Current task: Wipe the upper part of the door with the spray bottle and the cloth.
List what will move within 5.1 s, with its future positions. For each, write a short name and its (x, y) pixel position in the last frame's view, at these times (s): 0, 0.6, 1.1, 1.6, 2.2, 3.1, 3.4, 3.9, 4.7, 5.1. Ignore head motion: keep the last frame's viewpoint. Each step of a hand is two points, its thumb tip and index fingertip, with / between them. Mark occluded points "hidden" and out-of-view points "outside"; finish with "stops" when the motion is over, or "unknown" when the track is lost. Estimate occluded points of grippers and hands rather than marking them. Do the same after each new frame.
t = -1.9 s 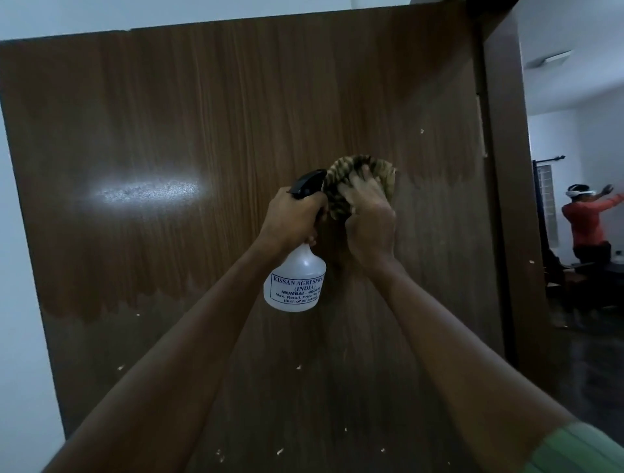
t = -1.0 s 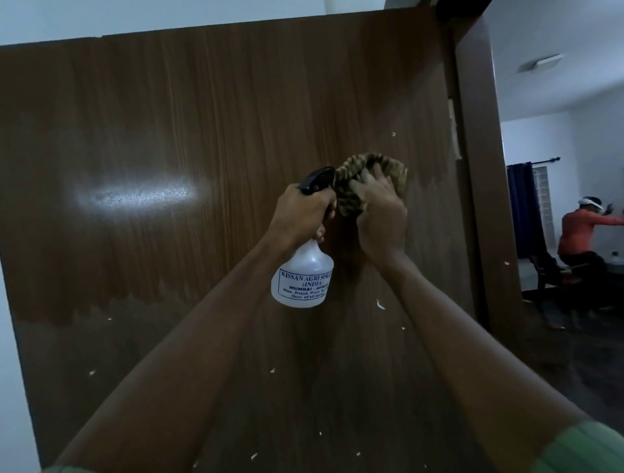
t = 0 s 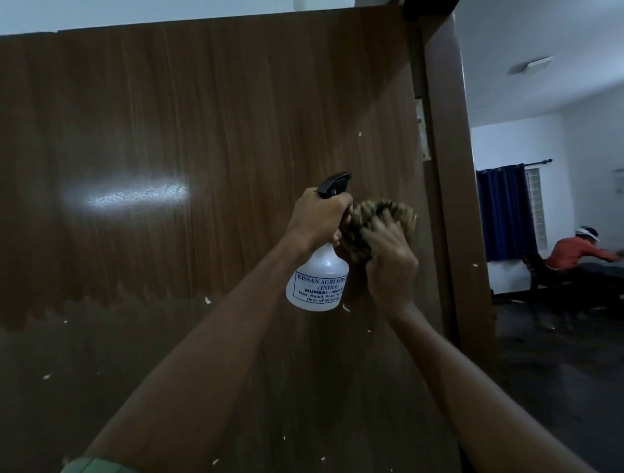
white spray bottle with black nozzle: (322, 261) (351, 260) (352, 277) (347, 314) (350, 362) (317, 377) (302, 382) (275, 385) (222, 399) (200, 405)
yellow and black striped cloth: (378, 224) (418, 190) (416, 192) (416, 234) (416, 303) (373, 303) (358, 270) (330, 270) (294, 308) (276, 336)
left hand: (346, 206)/(350, 216) (377, 206)/(381, 214) (378, 222)/(381, 231) (367, 259)/(370, 270) (365, 300)/(368, 314) (328, 313)/(330, 330) (314, 316)/(314, 334) (285, 317)/(289, 333) (240, 330)/(238, 350) (217, 334)/(215, 355)
right hand: (384, 245)/(364, 230) (421, 205)/(402, 196) (418, 210)/(401, 197) (419, 248)/(401, 238) (416, 321)/(400, 307) (366, 326)/(356, 310) (360, 290)/(345, 274) (333, 293)/(318, 275) (294, 327)/(280, 314) (275, 360)/(260, 344)

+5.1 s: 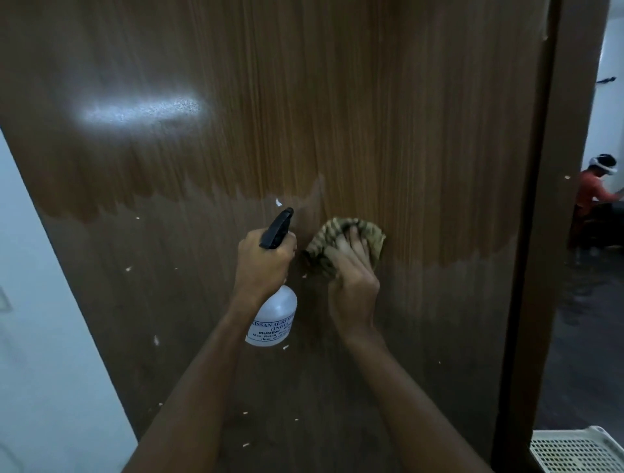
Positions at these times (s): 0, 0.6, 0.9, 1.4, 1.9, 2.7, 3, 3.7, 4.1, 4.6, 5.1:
white spray bottle with black nozzle: (278, 299) (242, 312) (229, 316) (184, 317) (153, 315) (91, 314) (81, 314) (43, 316) (23, 331) (8, 349) outside
yellow and black striped cloth: (344, 243) (298, 184) (293, 259) (261, 261) (230, 229) (182, 263) (161, 202) (124, 236) (122, 274) (82, 239) (64, 288)
left hand: (289, 237)/(287, 256) (254, 248)/(245, 269) (237, 249)/(229, 271) (195, 251)/(186, 272) (166, 249)/(157, 271) (104, 243)/(107, 264) (95, 244)/(95, 264) (49, 244)/(57, 261) (30, 265)/(31, 283) (27, 282)/(33, 300) outside
right hand: (343, 264)/(327, 249) (304, 205)/(286, 188) (293, 278)/(275, 263) (259, 284)/(242, 268) (233, 255)/(216, 236) (183, 282)/(169, 272) (166, 228)/(150, 211) (128, 261)/(111, 245) (127, 300)/(106, 280) (90, 271)/(83, 232) (45, 304)/(60, 289)

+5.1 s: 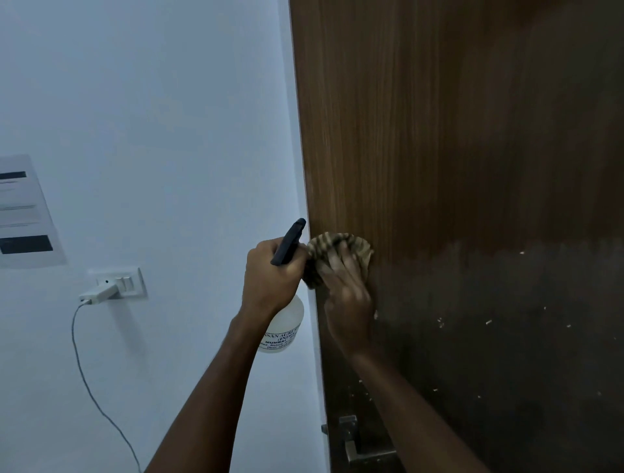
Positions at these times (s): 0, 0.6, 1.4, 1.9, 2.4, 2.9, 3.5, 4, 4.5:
white spray bottle with black nozzle: (287, 312) (284, 331) (291, 355) (299, 388) (314, 371) (347, 359) (394, 353) (420, 339) (454, 341)
yellow and black striped cloth: (337, 256) (341, 252) (341, 306) (343, 306) (360, 314) (392, 314) (429, 302) (449, 275) (482, 263)
left hand: (301, 249)/(295, 270) (297, 266)/(286, 288) (302, 297)/(299, 317) (312, 325)/(305, 351) (322, 309)/(318, 329) (350, 295)/(352, 311) (396, 290)/(394, 305) (423, 278)/(415, 295) (452, 279)/(443, 298)
right hand: (334, 269)/(317, 259) (342, 269)/(327, 256) (337, 319)/(322, 306) (342, 322)/(327, 307) (359, 336)/(346, 314) (383, 333)/(377, 317) (424, 321)/(412, 308) (446, 293)/(433, 282) (480, 276)/(464, 265)

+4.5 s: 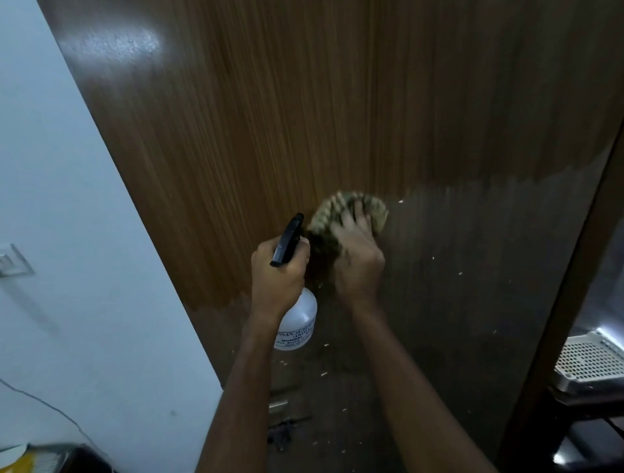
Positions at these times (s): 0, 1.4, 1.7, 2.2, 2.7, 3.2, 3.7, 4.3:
white spray bottle with black nozzle: (299, 307) (374, 282) (393, 275) (421, 270) (449, 268) (480, 259) (506, 252) (529, 241)
yellow and black striped cloth: (347, 217) (426, 209) (432, 243) (457, 239) (481, 227) (511, 200) (541, 179) (551, 178)
left hand: (301, 239)/(297, 260) (380, 216)/(379, 235) (396, 213)/(392, 233) (420, 211)/(422, 229) (450, 209)/(451, 226) (483, 199)/(484, 216) (511, 194)/(507, 212) (534, 184)/(526, 203)
right hand: (343, 232)/(329, 221) (422, 223)/(408, 211) (425, 261)/(416, 251) (457, 254)/(440, 248) (478, 245)/(463, 233) (505, 214)/(491, 206) (530, 195)/(520, 189) (543, 201)/(534, 190)

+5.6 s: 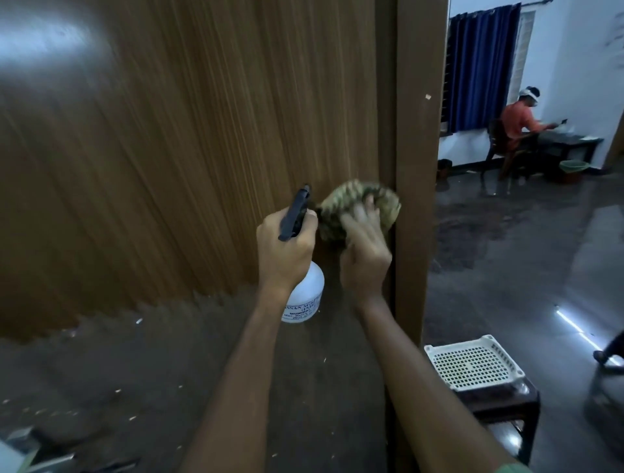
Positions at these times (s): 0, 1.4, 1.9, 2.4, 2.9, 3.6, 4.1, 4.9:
white spray bottle with black nozzle: (307, 282) (299, 351) (274, 364) (248, 370) (217, 382) (154, 408) (112, 417) (54, 437)
yellow and black striped cloth: (358, 206) (334, 267) (296, 264) (275, 292) (251, 330) (181, 297) (152, 302) (95, 319)
left hand: (308, 215)/(303, 238) (302, 290)/(295, 312) (274, 298)/(268, 322) (248, 304)/(240, 330) (219, 318)/(213, 343) (161, 340)/(148, 369) (124, 343)/(106, 374) (72, 361)/(48, 393)
right hand: (359, 231)/(345, 219) (337, 279)/(346, 258) (308, 271)/(304, 261) (283, 305)/(276, 294) (253, 337)/(248, 326) (204, 305)/(195, 290) (173, 312)/(159, 300) (122, 327)/(103, 314)

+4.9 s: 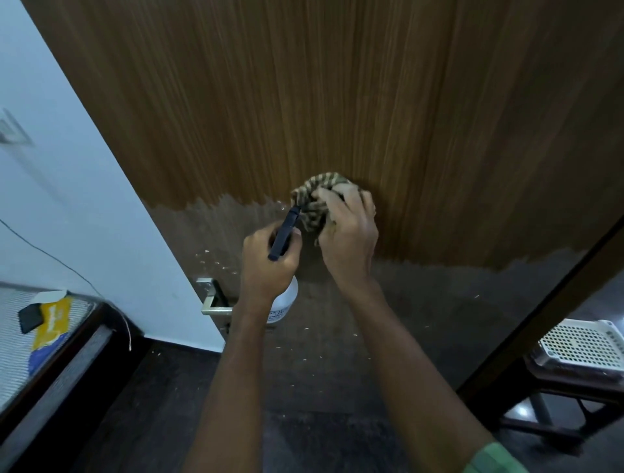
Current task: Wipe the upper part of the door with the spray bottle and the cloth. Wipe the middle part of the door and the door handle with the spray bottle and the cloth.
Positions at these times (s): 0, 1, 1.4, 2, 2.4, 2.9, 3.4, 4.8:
white spray bottle with black nozzle: (286, 292) (220, 288) (207, 289) (157, 273) (143, 277) (124, 285) (100, 296) (148, 307)
yellow and black striped cloth: (317, 196) (252, 191) (229, 189) (213, 236) (191, 214) (184, 250) (167, 247) (183, 258)
left hand: (295, 231)/(282, 253) (231, 231)/(219, 251) (213, 232)/(206, 253) (172, 217)/(161, 231) (158, 224)/(148, 236) (139, 233)/(132, 249) (124, 243)/(117, 259) (160, 292)/(159, 298)
right hand: (339, 210)/(326, 194) (269, 203)/(262, 186) (252, 198)/(240, 183) (216, 248)/(210, 233) (205, 225)/(194, 214) (183, 257)/(182, 247) (161, 255)/(169, 245) (190, 264)/(187, 258)

